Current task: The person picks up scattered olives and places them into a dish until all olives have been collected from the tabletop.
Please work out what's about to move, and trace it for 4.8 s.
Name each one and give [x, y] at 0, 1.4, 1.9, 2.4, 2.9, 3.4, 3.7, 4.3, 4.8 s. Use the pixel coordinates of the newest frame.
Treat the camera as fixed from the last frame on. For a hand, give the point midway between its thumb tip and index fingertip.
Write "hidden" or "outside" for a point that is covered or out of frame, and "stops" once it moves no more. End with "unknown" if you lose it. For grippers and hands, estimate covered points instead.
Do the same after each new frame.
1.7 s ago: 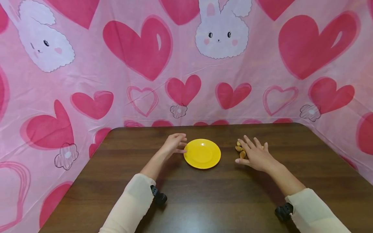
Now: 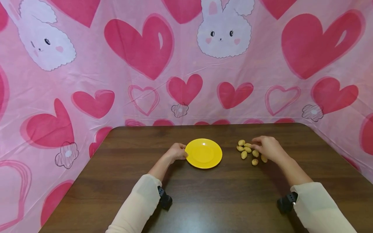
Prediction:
yellow-green olive: [248, 145] [248, 145] [248, 144] [244, 142] [239, 140] [230, 140] [225, 139] [213, 140] [202, 143]
right hand: [253, 145] [251, 146] [251, 146] [247, 143] [242, 141] [233, 141] [227, 141] [214, 141] [202, 143]

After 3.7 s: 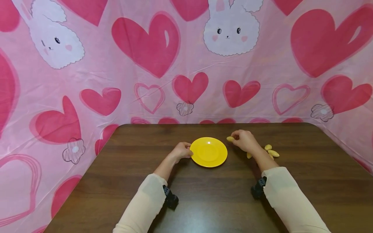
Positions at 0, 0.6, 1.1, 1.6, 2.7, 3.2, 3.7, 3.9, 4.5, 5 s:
yellow-green olive: [230, 138] [218, 139] [207, 142] stops
right hand: [233, 140] [219, 140] [207, 142] [204, 144] [219, 140] [235, 136] [244, 138] [246, 139] [249, 141] [249, 143]

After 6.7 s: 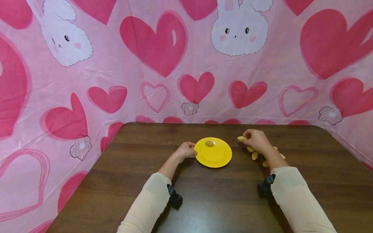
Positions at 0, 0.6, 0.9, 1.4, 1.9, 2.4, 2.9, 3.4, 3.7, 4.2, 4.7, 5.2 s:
yellow-green olive: [242, 138] [232, 139] [227, 139] [221, 142] [218, 143] stops
right hand: [245, 140] [234, 141] [229, 141] [222, 144] [220, 144] [219, 144] [219, 144] [220, 144] [222, 144] [228, 143] [239, 142] [248, 142]

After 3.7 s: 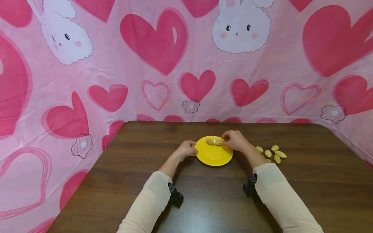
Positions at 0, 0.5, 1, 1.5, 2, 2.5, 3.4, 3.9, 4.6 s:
yellow-green olive: hidden hidden hidden hidden [260, 149] [260, 149] [257, 145] [252, 143] [240, 141]
right hand: [223, 143] [229, 142] [240, 140] [250, 141] [256, 144] [259, 149] [258, 146] [253, 144] [239, 142]

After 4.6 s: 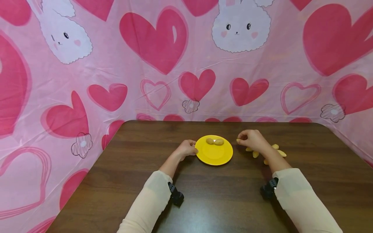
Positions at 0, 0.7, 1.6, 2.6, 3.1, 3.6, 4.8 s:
yellow-green olive: [240, 140] [227, 141] [210, 144] [205, 147] stops
right hand: [239, 142] [226, 143] [209, 144] [203, 148] [202, 147] [209, 144] [237, 140]

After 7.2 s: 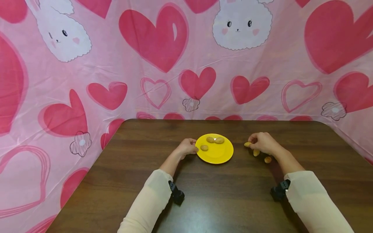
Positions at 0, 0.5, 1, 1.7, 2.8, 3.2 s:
yellow-green olive: [248, 144] [243, 141] [239, 141] [230, 142] [216, 144] [213, 144]
right hand: [251, 146] [246, 143] [241, 143] [232, 143] [216, 145] [212, 145]

